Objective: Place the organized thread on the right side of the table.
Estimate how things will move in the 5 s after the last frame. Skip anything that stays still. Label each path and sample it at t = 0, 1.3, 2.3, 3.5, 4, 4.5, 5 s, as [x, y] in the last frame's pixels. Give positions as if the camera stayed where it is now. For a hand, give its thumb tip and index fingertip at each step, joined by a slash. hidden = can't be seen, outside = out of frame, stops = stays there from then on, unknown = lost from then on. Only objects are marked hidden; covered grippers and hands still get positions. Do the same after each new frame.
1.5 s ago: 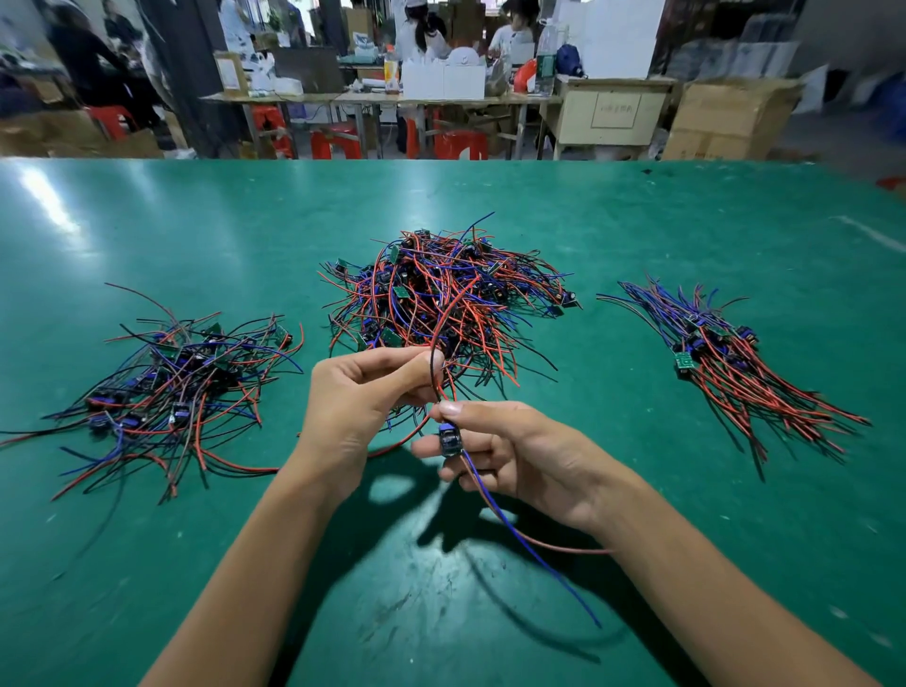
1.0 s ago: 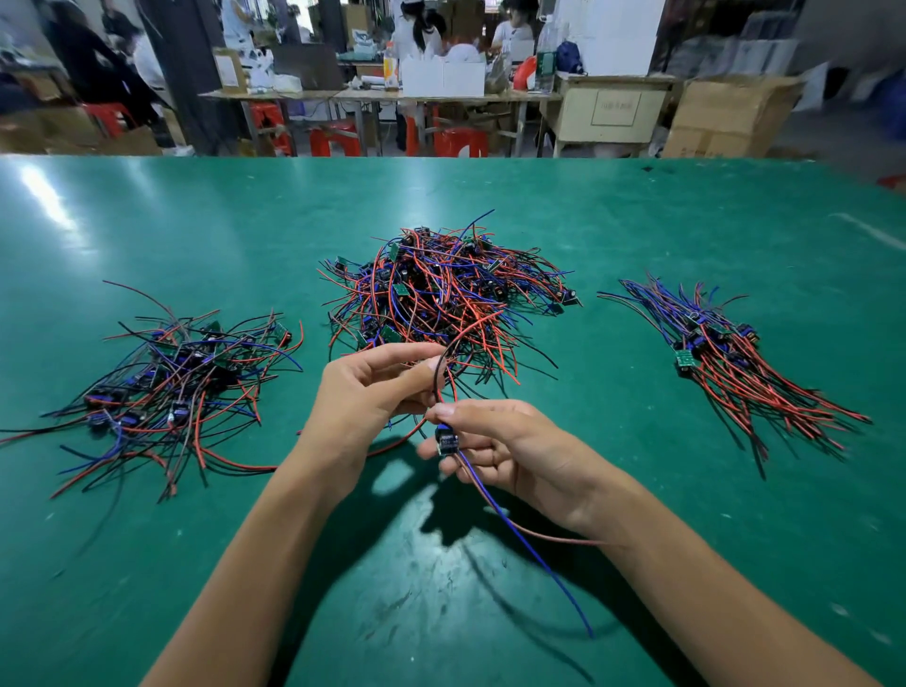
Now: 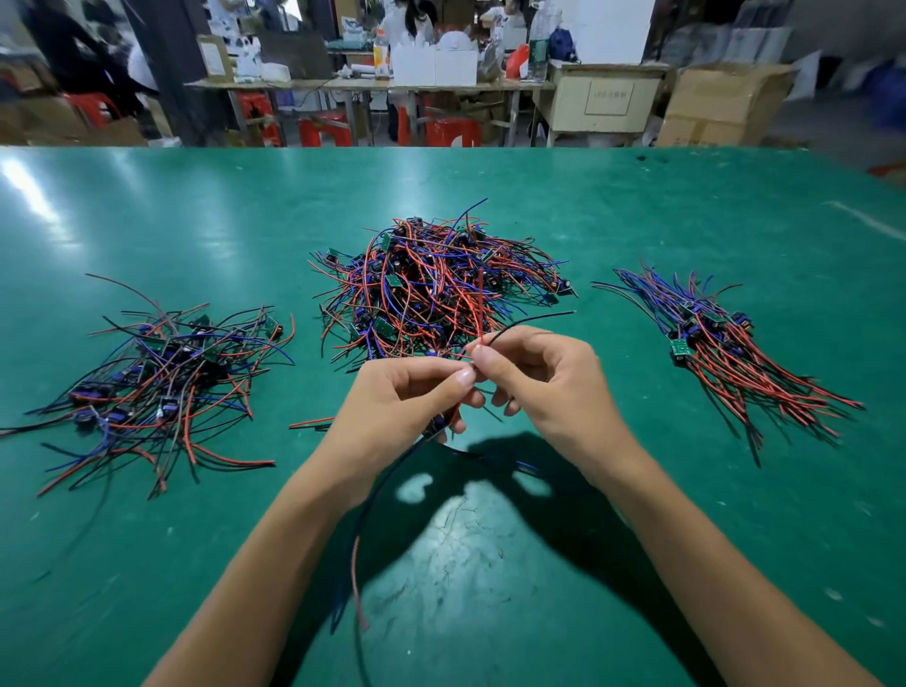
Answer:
small circuit module with red, black and blue wires: [439, 421] [447, 403] [443, 410] [441, 404] [469, 421] [464, 416] [453, 413]
left hand: [471, 378]/[482, 378] [456, 376]/[472, 360] [469, 383]/[473, 382] [469, 375]/[473, 383] [484, 404]/[486, 392] [495, 385]/[511, 393] [466, 365]/[480, 386]
right hand: [479, 352]/[474, 357] [500, 338]/[502, 338] [498, 344]/[488, 340] [511, 327]/[494, 323] [519, 319]/[505, 317] [520, 319]/[510, 316] [481, 353]/[449, 356]

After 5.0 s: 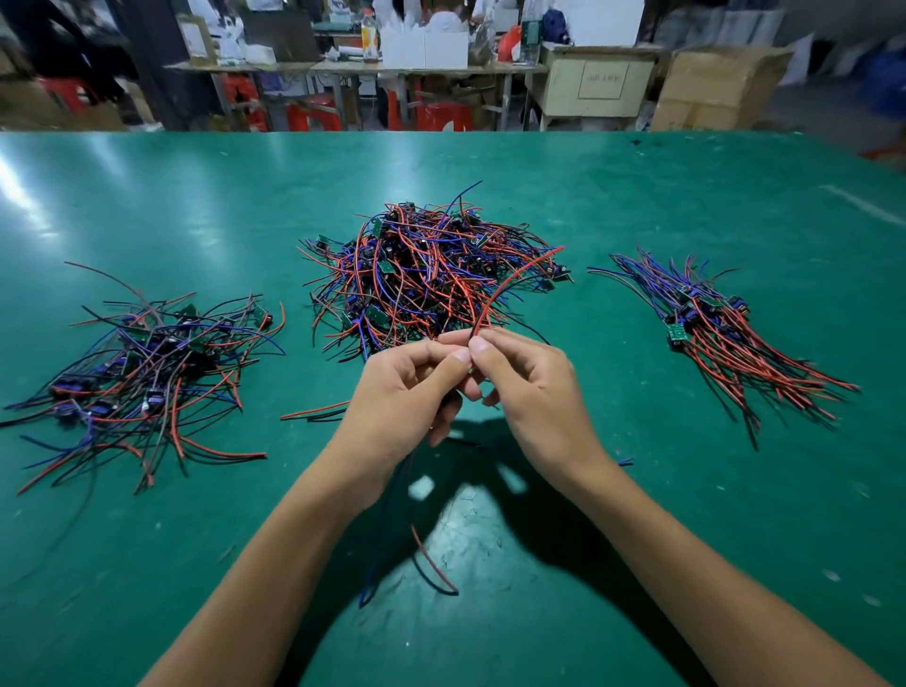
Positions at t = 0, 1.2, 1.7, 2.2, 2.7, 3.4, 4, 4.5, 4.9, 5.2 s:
small circuit module with red, black and blue wires: [450, 401] [452, 423] [456, 440] [424, 356] [492, 335] [472, 381] [465, 393] [464, 397] [471, 428] [474, 428]
left hand: [462, 351]/[478, 373] [475, 381]/[469, 406] [499, 406]/[495, 428] [418, 309]/[410, 334] [477, 356]/[462, 345] [479, 364]/[481, 347] [481, 360]/[484, 368] [475, 364]/[483, 379] [495, 400]/[482, 427] [498, 399]/[488, 429]
right hand: [478, 339]/[445, 342] [507, 313]/[464, 327] [537, 308]/[515, 317] [426, 381]/[433, 345] [505, 308]/[477, 305] [485, 330]/[462, 320] [481, 336]/[480, 343] [473, 340]/[442, 350] [517, 326]/[492, 333] [522, 325]/[498, 325]

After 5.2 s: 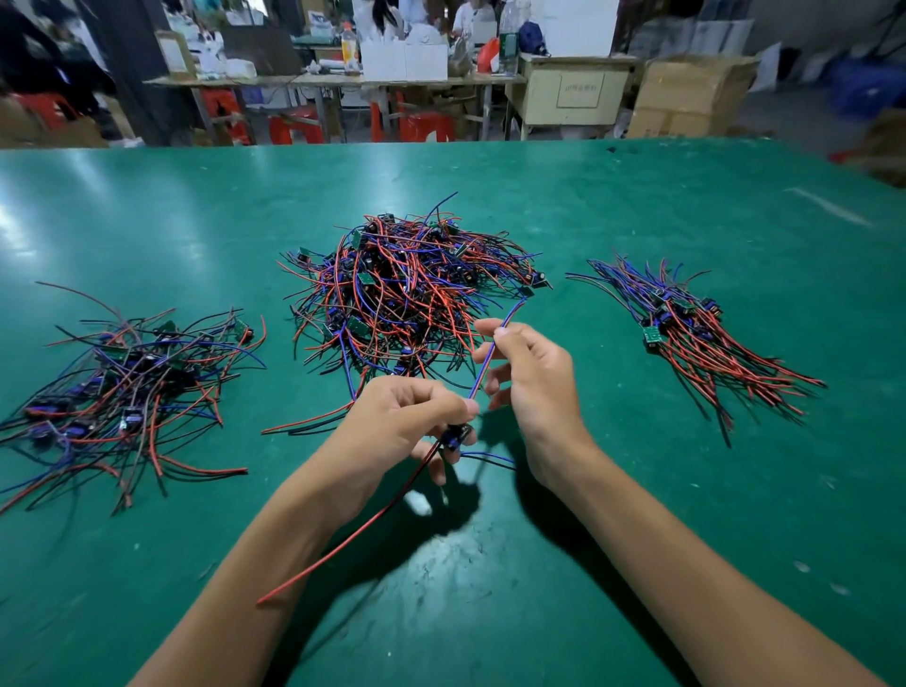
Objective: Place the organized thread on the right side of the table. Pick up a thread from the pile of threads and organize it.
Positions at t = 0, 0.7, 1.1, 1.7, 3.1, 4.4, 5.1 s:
small circuit module with red, black and blue wires: [453, 436] [454, 443] [463, 395] [571, 340] [537, 319] hidden hidden
left hand: [475, 407]/[465, 437] [483, 420]/[462, 439] [457, 384]/[473, 396] [465, 393]/[477, 408] [405, 351]/[406, 360] [393, 386]/[375, 355] [390, 346]/[399, 326]
right hand: [499, 332]/[474, 333] [546, 319]/[518, 318] [486, 318]/[458, 347] [629, 291]/[596, 303] [589, 289]/[582, 279] [466, 338]/[474, 335] [440, 368]/[428, 341]

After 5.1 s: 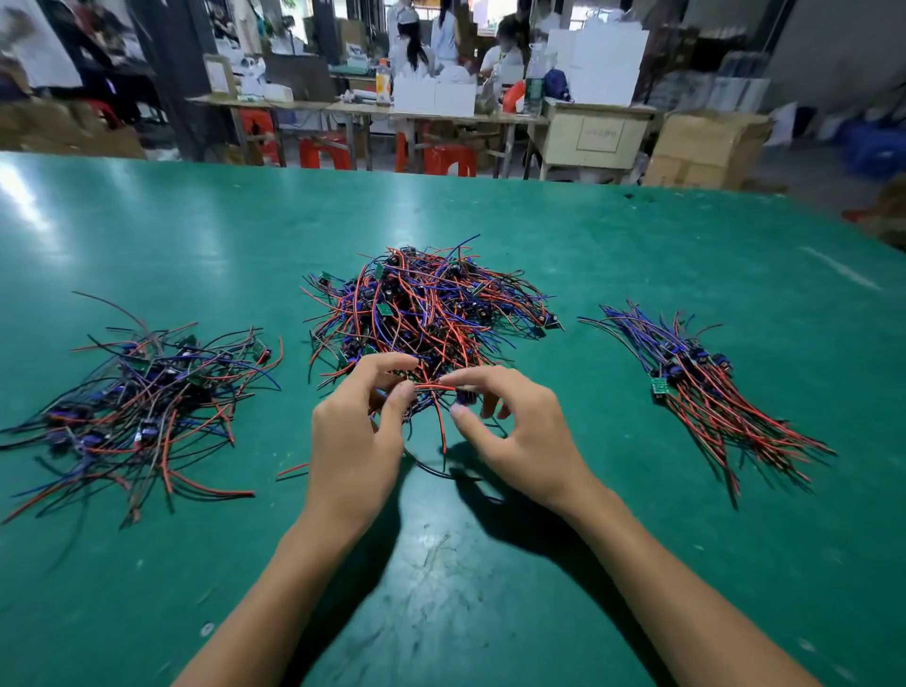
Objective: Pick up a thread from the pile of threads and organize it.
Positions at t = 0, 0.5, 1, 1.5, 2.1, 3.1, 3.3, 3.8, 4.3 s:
small circuit module with red and black wires: [464, 397] [411, 409] [162, 380] hidden hidden hidden hidden hidden hidden
loose blue wire: [516, 517] [516, 517] [498, 487] [484, 465] [242, 358] [183, 500] stops
small circuit module with curved red and black wires: hidden hidden hidden hidden hidden [438, 442] [448, 433] [465, 440] [477, 396]
left hand: [408, 382]/[419, 365] [438, 401]/[436, 407] [182, 364]/[195, 331] [316, 355]/[320, 328] [220, 320]/[278, 296] [433, 466]/[438, 440] [434, 465]/[445, 425] [449, 473]/[465, 419] [448, 469]/[451, 421]
right hand: [455, 407]/[445, 380] [464, 383]/[455, 379] [431, 483]/[449, 448] [481, 456]/[496, 464] [427, 477]/[445, 455] [420, 543]/[435, 545] [462, 391]/[455, 453] [456, 395]/[444, 445] [476, 387]/[466, 393]

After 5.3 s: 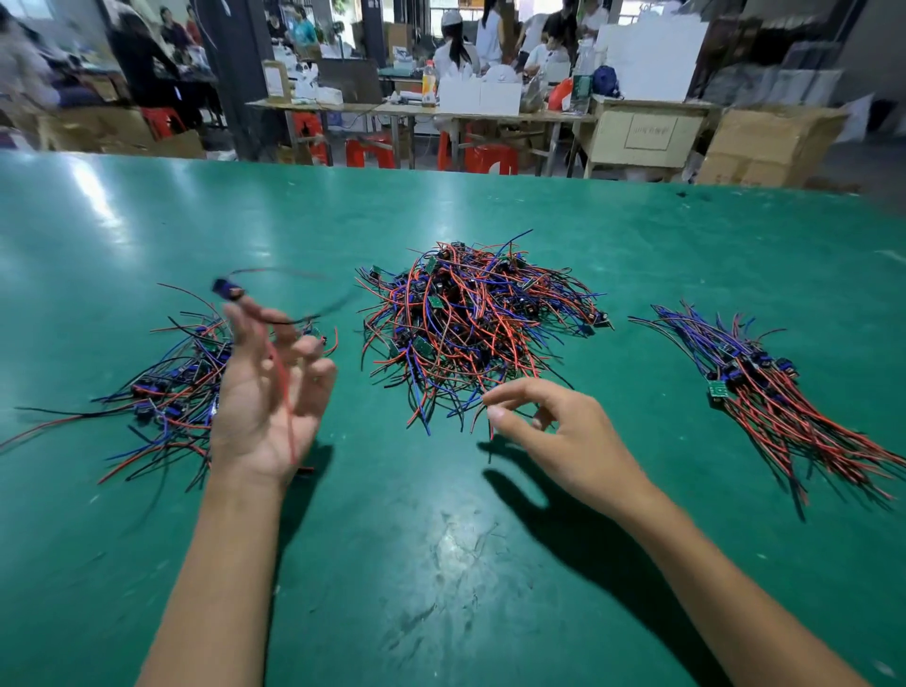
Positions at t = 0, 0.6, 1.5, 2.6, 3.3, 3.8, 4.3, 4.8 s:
small circuit module with red, black and blue wires: hidden [453, 387] [502, 446] [477, 405] [490, 390] [488, 430] [484, 452] [478, 439]
left hand: [243, 308]/[261, 287] [458, 402]/[472, 364] [515, 478]/[531, 457] [490, 398]/[502, 434] [485, 407]/[497, 426] [509, 406]/[519, 406] [508, 424]/[509, 417] [504, 412]/[504, 420]
right hand: [493, 410]/[489, 402] [527, 378]/[530, 383] [648, 311]/[626, 325] [494, 378]/[484, 396] [532, 366]/[515, 368] [501, 401]/[497, 395] [518, 372]/[515, 394] [504, 391]/[471, 398]

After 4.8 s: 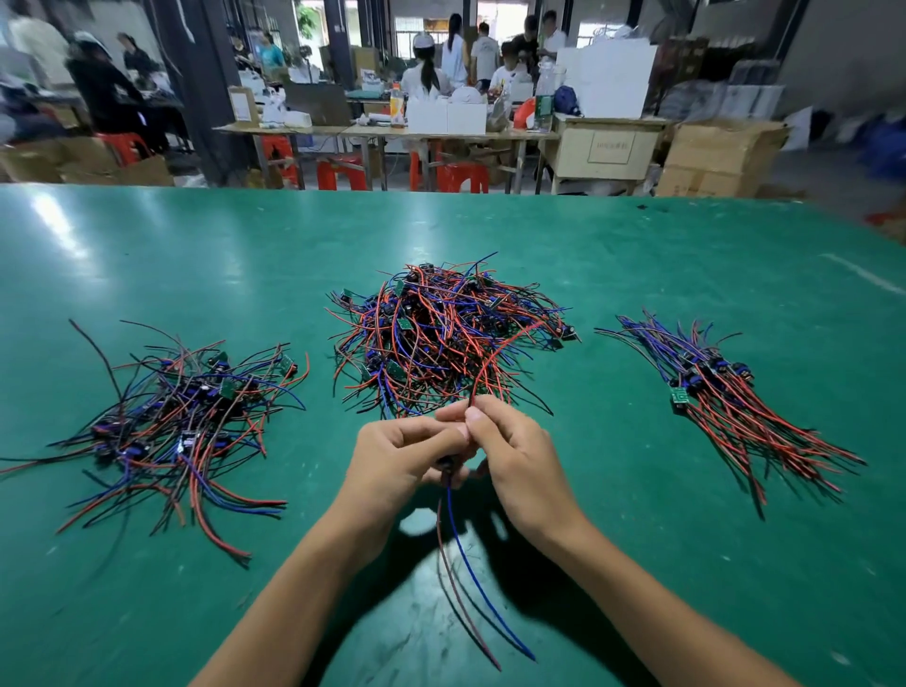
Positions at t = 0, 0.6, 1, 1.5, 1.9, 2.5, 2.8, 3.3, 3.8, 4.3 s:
small circuit module with red, black and blue wires: [449, 462] [480, 483] [465, 467] [432, 406] [465, 413] [486, 454] [471, 463] [473, 476] [492, 497] [489, 443]
left hand: [472, 433]/[473, 441] [511, 476]/[509, 481] [490, 444]/[491, 442] [419, 380]/[415, 394] [454, 400]/[449, 419] [487, 432]/[497, 433] [479, 432]/[493, 445] [487, 444]/[500, 461] [508, 467]/[522, 491] [481, 451]/[484, 408]
right hand: [473, 412]/[441, 421] [542, 389]/[538, 394] [556, 357]/[504, 373] [451, 398]/[452, 402] [484, 403]/[479, 377] [480, 403]/[478, 383] [482, 397]/[456, 404] [489, 409]/[459, 419] [553, 364]/[533, 364] [551, 352]/[521, 353]

